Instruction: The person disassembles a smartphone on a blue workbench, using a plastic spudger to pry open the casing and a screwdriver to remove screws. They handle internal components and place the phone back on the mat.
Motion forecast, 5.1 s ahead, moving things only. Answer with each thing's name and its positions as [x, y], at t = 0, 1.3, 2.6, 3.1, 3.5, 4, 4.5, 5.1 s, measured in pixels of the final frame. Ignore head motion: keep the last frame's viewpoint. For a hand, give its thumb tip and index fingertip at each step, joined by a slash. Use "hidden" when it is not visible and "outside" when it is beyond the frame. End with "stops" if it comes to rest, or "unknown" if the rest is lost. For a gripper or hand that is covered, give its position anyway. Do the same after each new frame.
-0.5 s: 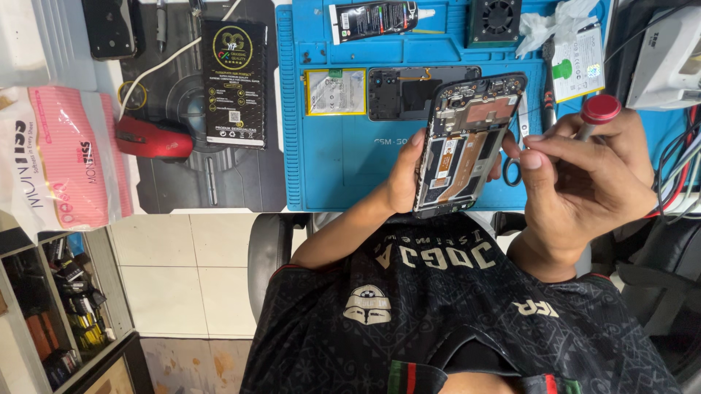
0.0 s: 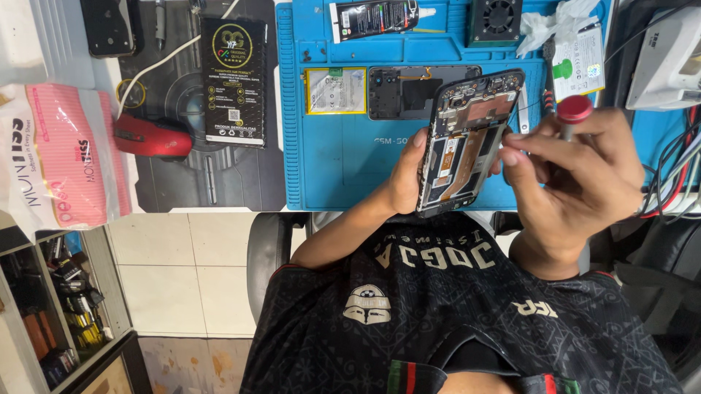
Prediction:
opened smartphone with exposed internals: [468, 141] [474, 152] [371, 126] [428, 139] [477, 162] stops
red-capped precision screwdriver: [568, 126] [649, 106] [612, 111] [591, 86] [585, 121] [589, 118] [589, 123] [583, 109]
left hand: [416, 132]/[486, 134] [423, 130]/[508, 139] [323, 114]/[398, 85] [373, 129]/[433, 67] [416, 145]/[492, 98] [417, 148]/[495, 109] [419, 149]/[496, 119] [416, 153]/[495, 117]
right hand: [500, 144]/[522, 136] [603, 128]/[608, 115] [640, 87]/[618, 79] [568, 99]/[567, 87] [520, 155]/[562, 119] [512, 154]/[568, 115] [518, 161]/[576, 118] [494, 162]/[555, 95]

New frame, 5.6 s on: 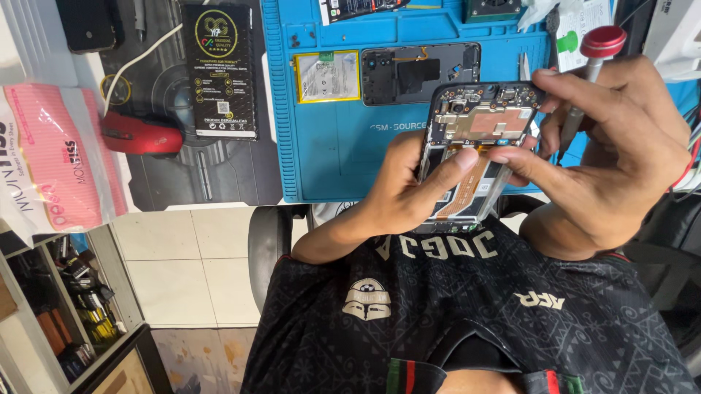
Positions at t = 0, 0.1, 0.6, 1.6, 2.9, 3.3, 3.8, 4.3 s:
opened smartphone with exposed internals: [478, 153] [478, 154] [475, 154] [470, 150] [404, 132] [376, 130] [395, 132] [458, 148]
red-capped precision screwdriver: [582, 93] [583, 93] [577, 93] [542, 89] hidden hidden hidden [371, 147]
left hand: [469, 158]/[484, 145] [470, 159]/[484, 143] [478, 154]/[492, 142] [469, 148]/[495, 126] [409, 126]/[432, 98] [379, 119]/[401, 93] [403, 126]/[425, 98] [463, 156]/[484, 127]
right hand: [495, 154]/[550, 75] [492, 153]/[550, 75] [494, 149]/[545, 73] [519, 126]/[528, 93] [417, 168]/[410, 147] [467, 126]/[468, 117] [465, 165]/[465, 143] [542, 117]/[567, 119]

